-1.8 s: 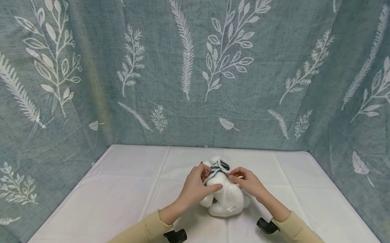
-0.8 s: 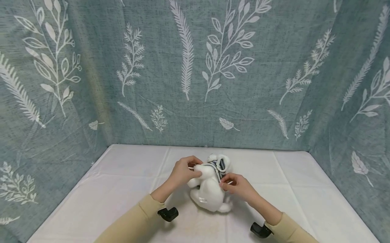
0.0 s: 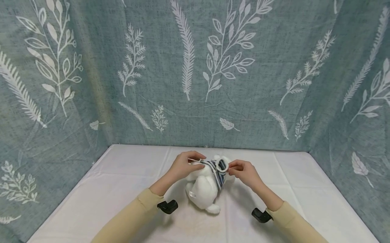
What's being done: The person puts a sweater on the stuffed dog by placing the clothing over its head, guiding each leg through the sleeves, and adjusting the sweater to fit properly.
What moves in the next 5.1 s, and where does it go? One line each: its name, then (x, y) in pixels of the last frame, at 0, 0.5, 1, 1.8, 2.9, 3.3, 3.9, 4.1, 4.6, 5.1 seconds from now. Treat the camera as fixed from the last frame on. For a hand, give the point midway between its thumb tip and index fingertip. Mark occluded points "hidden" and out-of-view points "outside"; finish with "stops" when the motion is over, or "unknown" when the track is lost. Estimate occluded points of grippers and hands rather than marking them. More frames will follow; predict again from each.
blue and white striped sweater: (217, 170) (216, 172) (212, 173) (212, 173) (210, 172) (209, 172) (208, 173) (208, 173) (208, 174) (205, 175)
left hand: (197, 160) (200, 164) (186, 165) (189, 156) (192, 162) (192, 164) (192, 165) (193, 165) (194, 167) (183, 171)
right hand: (219, 167) (213, 169) (216, 168) (215, 160) (203, 165) (202, 166) stops

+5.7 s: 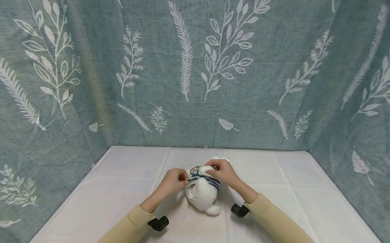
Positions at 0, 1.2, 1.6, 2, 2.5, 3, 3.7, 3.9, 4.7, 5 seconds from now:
blue and white striped sweater: (204, 178) (205, 177) (205, 177) (206, 178) (206, 179) (207, 180) (210, 182) stops
left hand: (180, 180) (192, 169) (190, 169) (188, 171) (186, 175) (186, 178) (187, 176) (188, 175) (187, 179) (189, 175)

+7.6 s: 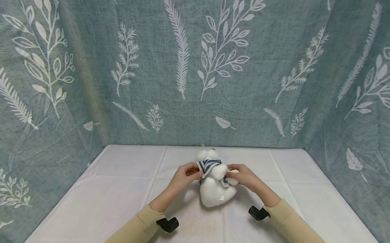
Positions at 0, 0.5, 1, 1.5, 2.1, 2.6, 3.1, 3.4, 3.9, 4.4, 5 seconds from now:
blue and white striped sweater: (208, 167) (207, 169) (206, 171) (207, 171) (210, 170) (208, 170) (210, 171) (211, 170) (213, 170) stops
left hand: (195, 171) (195, 174) (185, 167) (193, 168) (189, 166) (193, 164) (197, 167) (200, 166) (203, 167) (203, 168) (201, 169)
right hand: (216, 169) (211, 162) (217, 151) (209, 163) (220, 163) (208, 161) (208, 166) (208, 166) (207, 166) (212, 167) (219, 171)

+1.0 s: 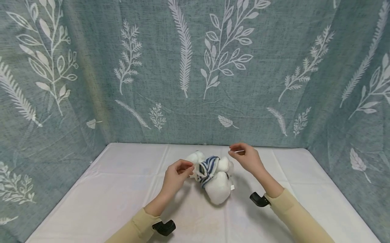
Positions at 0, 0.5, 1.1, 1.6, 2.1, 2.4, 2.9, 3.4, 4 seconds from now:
blue and white striped sweater: (208, 169) (209, 170) (212, 169) (211, 169) (212, 170) (213, 169) (216, 169) stops
left hand: (188, 165) (195, 167) (191, 164) (195, 162) (199, 166) (202, 165) (206, 166) (205, 167) (203, 168)
right hand: (219, 150) (211, 162) (223, 162) (211, 160) (210, 165) (210, 165) (209, 165) (214, 166) (221, 170)

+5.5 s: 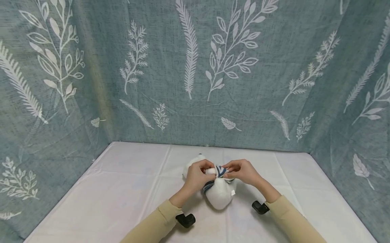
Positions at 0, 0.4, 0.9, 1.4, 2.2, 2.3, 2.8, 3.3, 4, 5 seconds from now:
blue and white striped sweater: (219, 173) (218, 174) (218, 175) (217, 178) (217, 178) (216, 178) stops
left hand: (207, 170) (205, 170) (203, 170) (210, 169) (208, 169) (207, 169) (204, 170) (203, 169) (200, 163) (201, 171)
right hand: (214, 170) (215, 171) (215, 171) (217, 171) (217, 172) (216, 172) (215, 172) (215, 174) (223, 163) (218, 169)

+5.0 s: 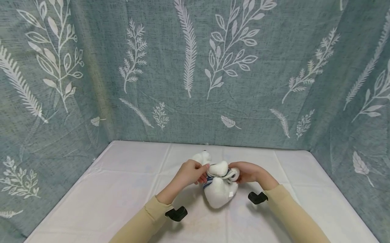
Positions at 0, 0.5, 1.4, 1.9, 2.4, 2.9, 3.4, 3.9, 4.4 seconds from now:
white stuffed dog: (217, 180) (218, 169) (221, 159) (221, 166) (217, 175) (218, 176) (220, 175) (211, 173) (206, 166)
blue and white striped sweater: (214, 178) (221, 167) (220, 170) (219, 181) (217, 190) (217, 189) (219, 189) (215, 182) (208, 173)
left hand: (201, 169) (201, 160) (203, 162) (200, 171) (197, 179) (200, 151) (215, 155) (202, 150) (191, 141)
right hand: (218, 168) (220, 159) (223, 165) (223, 172) (220, 179) (220, 156) (212, 155) (213, 157) (215, 165)

